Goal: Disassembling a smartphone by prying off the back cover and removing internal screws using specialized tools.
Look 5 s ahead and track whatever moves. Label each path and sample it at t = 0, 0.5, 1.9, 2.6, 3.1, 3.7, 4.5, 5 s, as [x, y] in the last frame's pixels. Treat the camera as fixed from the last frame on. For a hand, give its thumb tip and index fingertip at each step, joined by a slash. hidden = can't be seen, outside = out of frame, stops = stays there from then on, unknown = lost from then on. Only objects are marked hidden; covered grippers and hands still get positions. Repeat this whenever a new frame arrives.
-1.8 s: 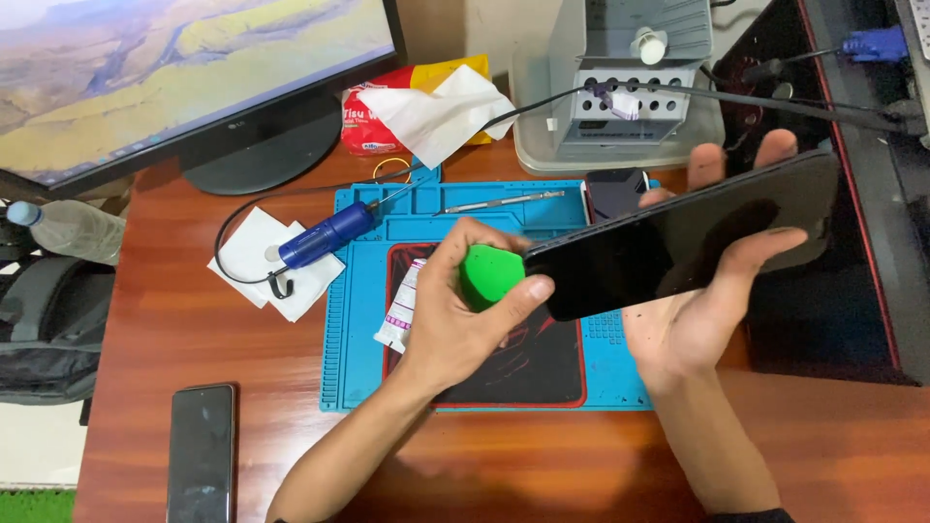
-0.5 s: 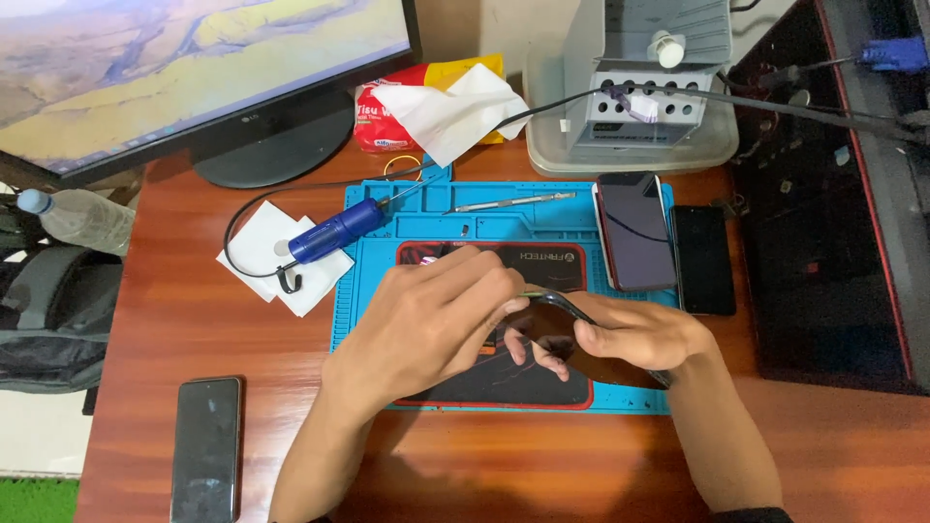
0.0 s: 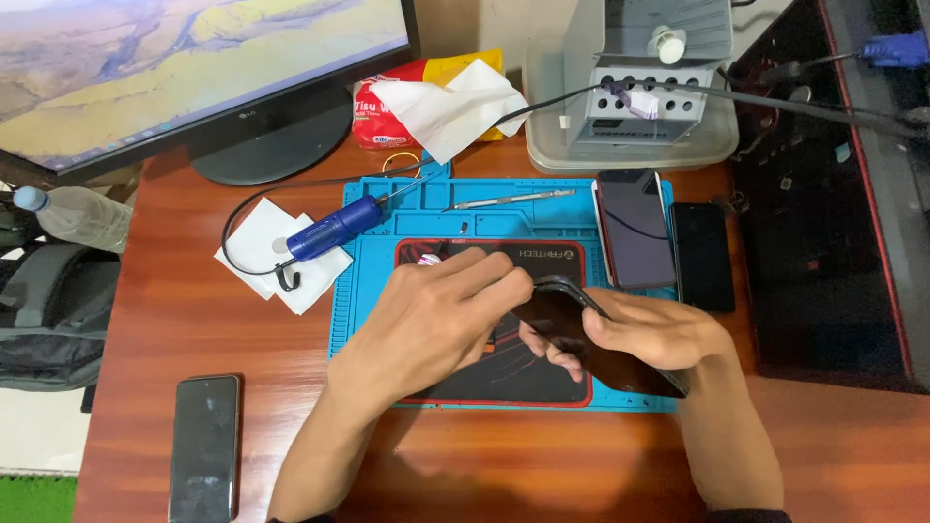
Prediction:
black smartphone: [596, 337] [597, 330] [588, 328] [583, 337] [597, 333] [548, 342] [567, 355] [592, 348]
green plastic pry pick: hidden hidden [489, 262] [496, 284] [501, 287] [512, 263] [510, 309] [510, 288]
left hand: [472, 289]/[498, 303] [464, 281]/[496, 286] [502, 261]/[505, 267] [497, 283]/[494, 307] [510, 288]/[508, 307] [497, 276]/[500, 274] [452, 302]/[489, 334] [494, 300]/[512, 298]
right hand: [582, 320]/[544, 361] [589, 293]/[540, 346] [640, 290]/[513, 310] [645, 337]/[507, 247] [668, 337]/[527, 239] [584, 373]/[478, 313] [603, 369]/[507, 377] [655, 354]/[551, 354]

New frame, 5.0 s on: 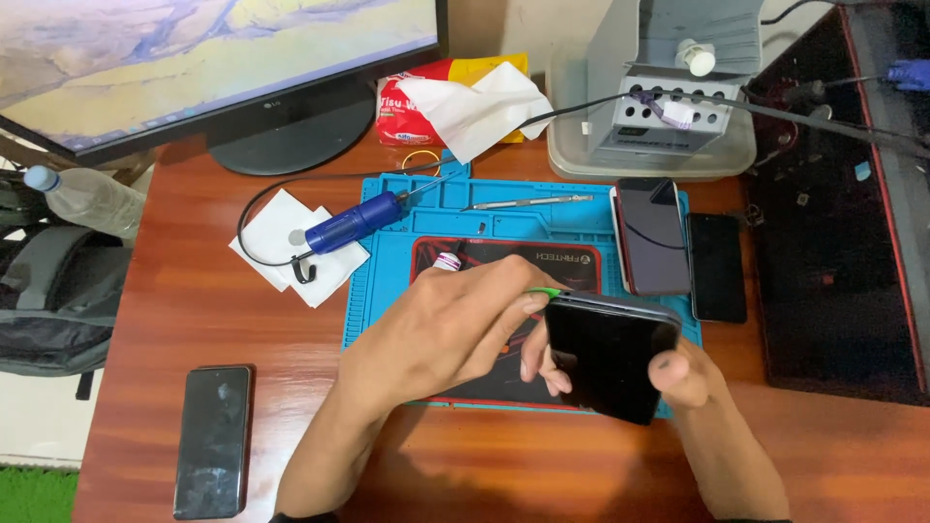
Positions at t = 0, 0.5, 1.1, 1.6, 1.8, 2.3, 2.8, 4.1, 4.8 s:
black smartphone: [607, 356] [598, 351] [625, 351] [606, 337] [607, 337] [681, 305] [734, 304] [629, 322] [636, 274]
green plastic pry pick: [543, 292] [550, 299] [558, 308] [549, 280] [549, 279] [587, 308] hidden [557, 285] hidden
left hand: [528, 303]/[544, 302] [481, 306]/[518, 321] [544, 317]/[531, 348] [542, 296]/[529, 302] [542, 295]/[536, 293] [577, 325]/[580, 304] [595, 347]/[585, 340] [537, 281]/[537, 280] [449, 242]/[434, 218]
right hand: [674, 363]/[563, 360] [644, 363]/[613, 345] [611, 387]/[552, 265] [585, 357]/[552, 256] [592, 359]/[552, 246] [662, 332]/[625, 201] [726, 330]/[684, 189] [632, 338]/[586, 246] [665, 256]/[611, 200]

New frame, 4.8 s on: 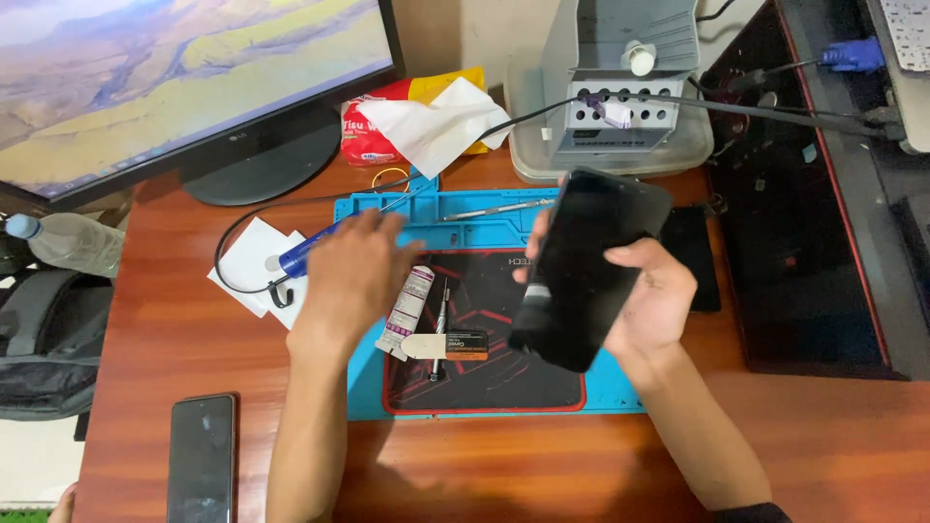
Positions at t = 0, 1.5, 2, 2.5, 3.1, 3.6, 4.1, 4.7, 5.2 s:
black smartphone: [589, 269] [534, 285] [536, 289] [500, 268] [490, 231] [506, 235] [554, 278] [580, 254] [588, 262]
phone back cover: hidden [547, 281] [553, 286] [550, 266] [527, 259] [543, 252] [516, 250] [485, 244] [481, 260]
left hand: [419, 253]/[404, 230] [528, 327]/[528, 233] [522, 335]/[536, 236] [506, 268]/[525, 257] [492, 220]/[529, 211] [521, 268]/[500, 215] [524, 292]/[503, 212] [471, 262]/[450, 206] [474, 263]/[432, 194]
right hand: [612, 249]/[561, 198] [530, 304]/[533, 194] [541, 311]/[529, 224] [548, 276]/[537, 199] [528, 251]/[531, 199] [543, 235]/[522, 221] [541, 257]/[514, 245] [535, 268]/[547, 219] [527, 279]/[543, 235]

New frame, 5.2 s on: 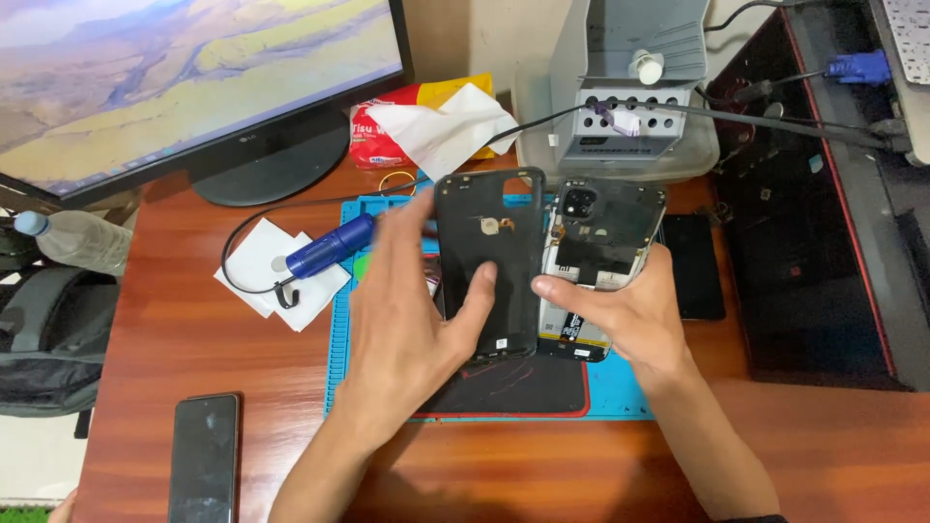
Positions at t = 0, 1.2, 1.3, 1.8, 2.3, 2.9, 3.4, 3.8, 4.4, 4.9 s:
black smartphone: [596, 269] [555, 288] [555, 288] [557, 291] [565, 291] [567, 294] [563, 299] [556, 300] stops
phone back cover: [490, 264] [486, 347] [486, 347] [491, 355] [493, 346] [488, 332] [481, 326] [473, 323] stops
left hand: [483, 267]/[443, 199] [493, 262]/[505, 271] [495, 263]/[505, 270] [501, 277]/[514, 275] [508, 275]/[518, 274] [502, 279]/[517, 269] [498, 284]/[513, 270] [496, 292]/[506, 271] [500, 300]/[506, 270] [499, 306]/[503, 272]
right hand: [535, 284]/[551, 240] [516, 313]/[528, 280] [517, 313]/[529, 280] [520, 316]/[531, 283] [522, 313]/[535, 281] [523, 313]/[536, 287] [520, 316]/[533, 287] [517, 320]/[528, 300] [510, 320]/[517, 296] [508, 321]/[516, 295]

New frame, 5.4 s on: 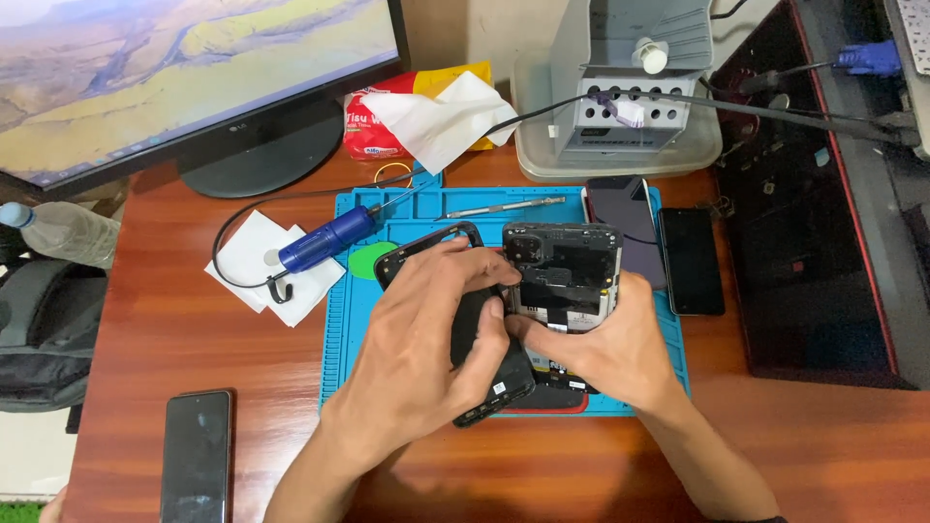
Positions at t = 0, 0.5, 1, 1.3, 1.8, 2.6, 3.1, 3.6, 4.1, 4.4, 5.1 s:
black smartphone: [561, 301] [556, 302] [547, 306] [546, 308] [553, 288] [535, 287] [576, 253] [583, 252] [578, 259] [569, 268] [569, 270]
phone back cover: [465, 327] [467, 329] [460, 328] [464, 328] [471, 315] [467, 294] [504, 251] [509, 248] [505, 257] [493, 271] [489, 289]
small silver and black screwdriver: hidden hidden hidden hidden hidden [440, 374] [440, 374] [451, 346] [464, 304] [420, 254] [529, 283]
left hand: [493, 304]/[503, 271] [494, 298]/[499, 267] [490, 309]/[498, 263] [493, 312]/[498, 264] [444, 267]/[454, 249] [450, 252]/[451, 240] [442, 321]/[422, 317] [455, 319]/[436, 299] [448, 249]/[436, 245] [409, 191]/[422, 188] [496, 264]/[497, 261]
right hand: [512, 321]/[523, 289] [510, 316]/[520, 291] [504, 323]/[516, 300] [503, 326]/[513, 304] [507, 307]/[515, 270] [496, 301]/[510, 260] [529, 268]/[550, 233] [537, 267]/[555, 231] [532, 269]/[549, 232] [520, 283]/[540, 246] [520, 289]/[542, 252]

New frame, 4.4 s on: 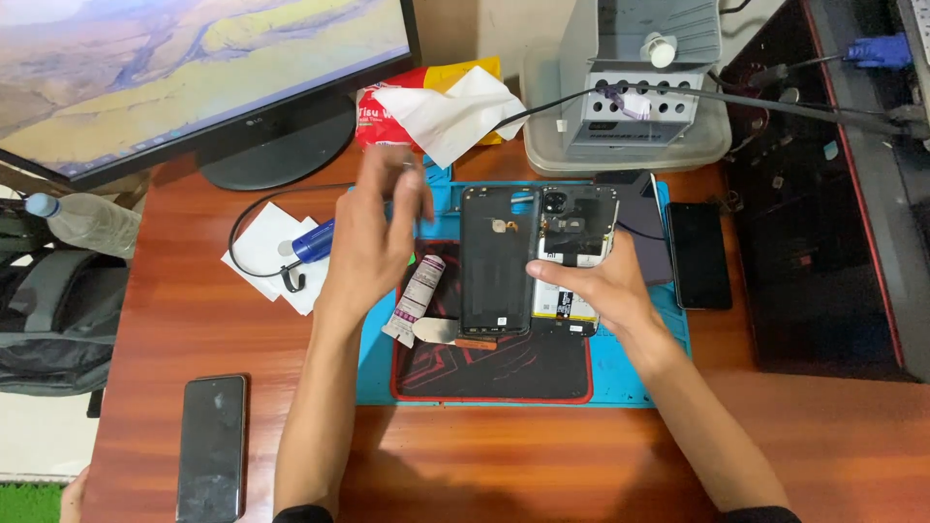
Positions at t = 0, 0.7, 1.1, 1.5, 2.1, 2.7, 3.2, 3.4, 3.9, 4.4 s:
black smartphone: [573, 259] [573, 261] [558, 270] [540, 309] [548, 307] [544, 279] [533, 277] stops
phone back cover: [497, 260] [493, 277] [492, 288] [495, 357] [492, 350] [471, 293] [358, 311] [356, 311] [365, 346] [365, 346]
small silver and black screwdriver: [418, 218] [510, 233] [480, 237] hidden hidden [443, 220] [353, 234] [347, 234] [315, 259] [359, 273]
left hand: [415, 179]/[428, 176] [500, 251]/[501, 249] [482, 253]/[489, 256] [461, 307]/[457, 318] [452, 273]/[448, 278] [449, 228]/[440, 245] [361, 246]/[357, 254] [353, 250]/[347, 251] [354, 257]/[348, 262] [399, 249]/[396, 248]
right hand: [524, 273]/[545, 237] [524, 279]/[546, 243] [521, 292]/[537, 258] [520, 336]/[505, 296] [520, 335]/[510, 294] [504, 294]/[515, 258] [499, 278]/[502, 256] [499, 279]/[502, 257] [502, 281]/[504, 256] [510, 285]/[507, 257]

